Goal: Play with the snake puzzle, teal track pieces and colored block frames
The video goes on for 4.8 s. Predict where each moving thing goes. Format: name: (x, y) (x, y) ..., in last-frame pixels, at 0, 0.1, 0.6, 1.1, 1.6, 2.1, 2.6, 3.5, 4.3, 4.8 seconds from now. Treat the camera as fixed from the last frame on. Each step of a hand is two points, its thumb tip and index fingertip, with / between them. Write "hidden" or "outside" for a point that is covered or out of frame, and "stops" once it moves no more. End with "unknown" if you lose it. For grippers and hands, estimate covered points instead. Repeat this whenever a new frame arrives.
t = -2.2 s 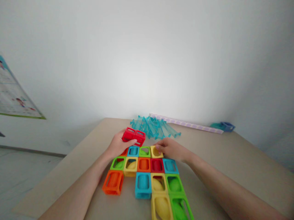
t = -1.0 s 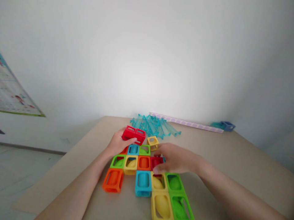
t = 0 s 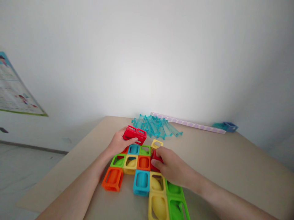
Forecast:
red double block frame: (135, 135) (135, 134) (134, 134) (133, 133) (130, 131) (134, 137) (139, 136) (153, 132) (193, 144) (193, 144)
red block frame: (156, 161) (156, 163) (158, 168) (153, 168) (156, 138) (151, 140) (156, 144) (174, 139) (212, 147) (212, 147)
orange block frame: (144, 163) (144, 164) (143, 165) (140, 169) (146, 170) stops
blue block frame: (142, 182) (141, 184) (140, 185) (136, 189) stops
green block frame: (145, 150) (145, 151) (146, 153) (144, 156) (149, 157) stops
green block frame: (175, 188) (174, 189) (174, 191) (170, 201) (170, 203) stops
green block frame: (178, 209) (177, 210) (176, 212) (171, 217) hidden hidden hidden hidden (169, 215) (169, 215)
yellow block frame: (157, 145) (157, 145) (157, 145) (157, 145) (157, 145) (157, 145) (157, 145) (157, 145) (157, 145) (164, 157)
yellow block frame: (157, 183) (157, 185) (156, 187) (152, 193) stops
yellow block frame: (158, 207) (157, 208) (156, 209) (150, 213) stops
left hand: (137, 138)/(136, 134) (137, 137)/(136, 134) (136, 137)/(135, 135) (135, 136)/(134, 133) (131, 132)/(131, 131) (134, 137)/(136, 137) (136, 145)/(140, 133) (137, 149)/(142, 132) (134, 144)/(139, 141) (133, 143)/(139, 141)
right hand: (154, 159)/(158, 164) (153, 156)/(157, 163) (154, 156)/(160, 167) (150, 152)/(157, 167) (163, 134)/(157, 140) (153, 140)/(158, 149) (148, 148)/(149, 137) (165, 142)/(169, 129) (180, 150)/(175, 141) (171, 174)/(163, 153)

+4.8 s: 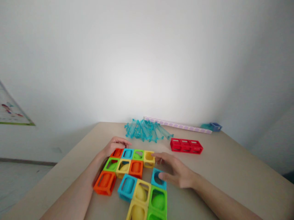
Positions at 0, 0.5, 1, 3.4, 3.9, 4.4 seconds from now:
orange block frame: (105, 183) (107, 185) (111, 186) stops
orange block frame: (136, 169) (138, 169) (143, 168) (139, 168) stops
blue block frame: (159, 178) (153, 170) (156, 169) (153, 168) stops
green block frame: (112, 164) (113, 166) (117, 167) stops
green block frame: (158, 200) (156, 189) (158, 187) (154, 184) stops
green block frame: (157, 216) (158, 209) (160, 207) hidden (160, 206) (160, 206)
yellow block frame: (149, 159) (151, 156) (153, 156) stops
yellow block frame: (123, 168) (126, 167) (130, 167) stops
yellow block frame: (142, 192) (140, 187) (142, 186) stops
yellow block frame: (137, 211) (139, 208) (142, 205) hidden (141, 207) (141, 207)
left hand: (124, 148)/(131, 146) (127, 149)/(133, 147) (131, 150)/(136, 147) unknown
right hand: (160, 176)/(153, 156) (156, 162)/(152, 151) (154, 172)/(150, 152) (73, 219)/(75, 180) (140, 149)/(137, 152) (131, 152)/(132, 155)

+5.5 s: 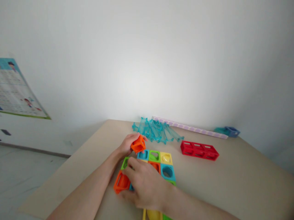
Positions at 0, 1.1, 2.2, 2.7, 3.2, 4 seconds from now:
orange block frame: (138, 145) (134, 138) (129, 129) (140, 137) (138, 136) (134, 135)
orange block frame: (122, 183) (140, 150) (141, 131) (150, 142) (148, 142) (143, 139)
blue block frame: (140, 186) (140, 186) (140, 186) (136, 183) (136, 185) (134, 179)
green block frame: (172, 183) (172, 183) (172, 183) (170, 186) (168, 189) (163, 196)
green block frame: (171, 211) (171, 211) (171, 211) (171, 211) (171, 211) (160, 214)
yellow block frame: (154, 187) (154, 187) (154, 187) (154, 187) (154, 187) (147, 185)
yellow block frame: (153, 215) (153, 215) (153, 215) (153, 215) (153, 215) (141, 206)
left hand: (140, 132)/(147, 139) (136, 130)/(139, 134) (136, 133)/(137, 129) (145, 142)/(148, 140) (141, 140)/(144, 138) (138, 138)/(139, 138)
right hand: (119, 197)/(126, 181) (141, 149)/(140, 146) (150, 143)/(150, 134) (131, 197)/(133, 163) (159, 187)/(150, 160) (157, 192)/(158, 163)

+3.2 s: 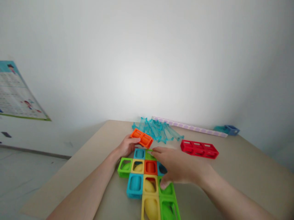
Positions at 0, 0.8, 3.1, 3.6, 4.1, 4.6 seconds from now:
orange block frame: (137, 136) (133, 134) (132, 139) (128, 132) (132, 134) (132, 133)
orange block frame: (147, 141) (142, 139) (138, 151) (140, 132) (144, 136) (145, 135)
orange block frame: (151, 167) (151, 168) (153, 162) (156, 137) stops
blue block frame: (162, 169) (162, 174) (166, 181) stops
blue block frame: (135, 185) (133, 179) (132, 184) stops
green block frame: (150, 155) (155, 156) hidden (155, 163) stops
green block frame: (125, 167) (129, 160) (128, 163) stops
green block frame: (167, 188) (163, 195) (163, 202) stops
green block frame: (170, 209) (159, 213) outside stops
yellow block frame: (151, 185) (146, 184) (147, 191) stops
yellow block frame: (151, 208) (140, 206) (140, 212) stops
left hand: (140, 140)/(144, 138) (137, 138)/(138, 138) (130, 142)/(134, 139) (134, 133)/(136, 130) (138, 140)/(140, 134) (139, 143)/(140, 132)
right hand: (159, 187)/(150, 159) (156, 191)/(158, 162) (152, 172)/(155, 167) (153, 135)/(157, 140) (151, 138)/(152, 137) (150, 139)/(153, 137)

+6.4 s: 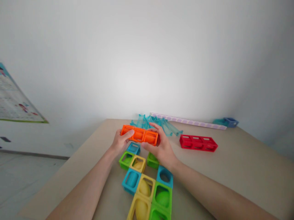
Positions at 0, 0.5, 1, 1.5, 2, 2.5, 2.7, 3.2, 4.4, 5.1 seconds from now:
red double block frame: (192, 142) (192, 142) (192, 142) (192, 142) (198, 143) (212, 148) (212, 149) (211, 146) stops
red block frame: (210, 144) (210, 144) (210, 144) (210, 144) (219, 145) (237, 150) (239, 150) (235, 145) hidden (233, 146)
orange block frame: (127, 131) (128, 132) (151, 129) (201, 167) (201, 167) (224, 178) (224, 178) (222, 170) (222, 167) (222, 167)
orange block frame: (139, 134) (139, 136) (164, 134) (220, 174) (220, 174) (249, 189) (250, 189) (245, 180) (244, 171) (244, 171)
orange block frame: (151, 137) (152, 140) (181, 139) (242, 181) (242, 181) (275, 202) (270, 196) (263, 185) hidden (260, 170)
blue block frame: (131, 181) (131, 181) (131, 181) (131, 181) (131, 181) (131, 181) (131, 181) (131, 181) (131, 181) (132, 194)
green block frame: (160, 215) (160, 215) (160, 215) (160, 215) (160, 215) (160, 215) (160, 215) (160, 215) (160, 215) (171, 216)
yellow block frame: (165, 161) (165, 161) (165, 161) (165, 161) (165, 161) (165, 161) (165, 161) (165, 161) (165, 161) (160, 157)
yellow block frame: (138, 163) (138, 163) (138, 163) (138, 163) (138, 163) (138, 163) (138, 163) (138, 163) (138, 163) (138, 170)
yellow block frame: (146, 186) (146, 186) (146, 186) (146, 186) (146, 186) (146, 186) (146, 186) (146, 186) (146, 186) (149, 193)
yellow block frame: (140, 208) (140, 208) (140, 208) (140, 208) (140, 208) (140, 208) (140, 208) (140, 208) (140, 208) (150, 215)
left hand: (134, 131)/(136, 131) (135, 131)/(136, 129) (125, 131)/(136, 127) (128, 131)/(135, 129) (126, 131)/(132, 131) (126, 131)/(132, 131) (126, 131)/(133, 131) (126, 132)/(132, 131) (131, 134)/(137, 132) (144, 147)/(148, 148)
right hand: (143, 143)/(150, 125) (142, 145)/(146, 133) (172, 140)/(173, 130) (221, 172)/(208, 158) (193, 151)/(191, 138) (212, 157)/(207, 140) (210, 158)/(207, 138) (210, 152)/(202, 138) (207, 148)/(199, 134) (156, 148)/(156, 154)

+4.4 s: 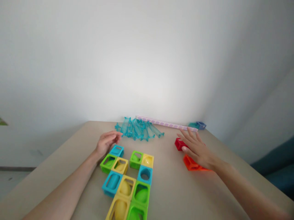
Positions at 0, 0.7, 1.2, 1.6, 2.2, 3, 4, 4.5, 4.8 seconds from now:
blue block frame: (117, 151) (118, 155) (119, 154) (125, 148) (124, 151) (111, 158) (102, 166) (99, 193) (98, 196)
blue block frame: (145, 175) (144, 171) (145, 171) (145, 168) (144, 167) (137, 163) (132, 161) (126, 160) (122, 158)
blue block frame: (112, 183) (112, 196) (113, 197) (113, 184) (112, 180) (107, 191) (111, 201) (132, 200) (133, 193)
green block frame: (136, 159) (131, 159) (132, 159) (135, 154) (134, 153) (123, 155) (115, 160) (108, 172) (106, 173)
green block frame: (108, 163) (108, 167) (111, 166) (116, 160) (119, 163) (110, 170) (106, 180) (115, 196) (116, 194)
green block frame: (142, 194) (145, 190) (146, 190) (143, 186) (142, 184) (139, 179) (140, 174) (138, 162) (134, 158)
green block frame: (137, 213) (147, 210) (148, 209) (142, 207) (139, 206) (143, 201) (148, 189) (149, 163) (145, 158)
yellow block frame: (147, 161) (142, 158) (144, 157) (146, 155) (145, 154) (134, 152) (127, 152) (114, 159) (110, 159)
yellow block frame: (120, 166) (120, 172) (121, 171) (125, 164) (131, 165) (124, 166) (120, 170) (121, 174) (119, 172)
yellow block frame: (126, 187) (129, 192) (130, 192) (128, 184) (127, 181) (124, 183) (126, 185) (135, 177) (133, 172)
yellow block frame: (119, 208) (128, 212) (130, 213) (124, 207) (121, 205) (125, 207) (134, 204) (148, 181) (146, 173)
left hand: (115, 136)/(120, 134) (127, 148)/(131, 149) (125, 148)/(130, 147) (127, 149)/(132, 145) (127, 140)/(130, 144) (125, 151)/(119, 153) (125, 155)/(131, 148) (120, 155)/(125, 151) (122, 150)/(124, 152)
right hand: (181, 147)/(176, 135) (138, 149)/(138, 155) (141, 148)/(141, 153) (145, 145)/(145, 151) (144, 144)/(144, 150) (142, 148)/(140, 148) (134, 159)/(141, 164) (142, 147)/(144, 153) (140, 152)/(141, 155)

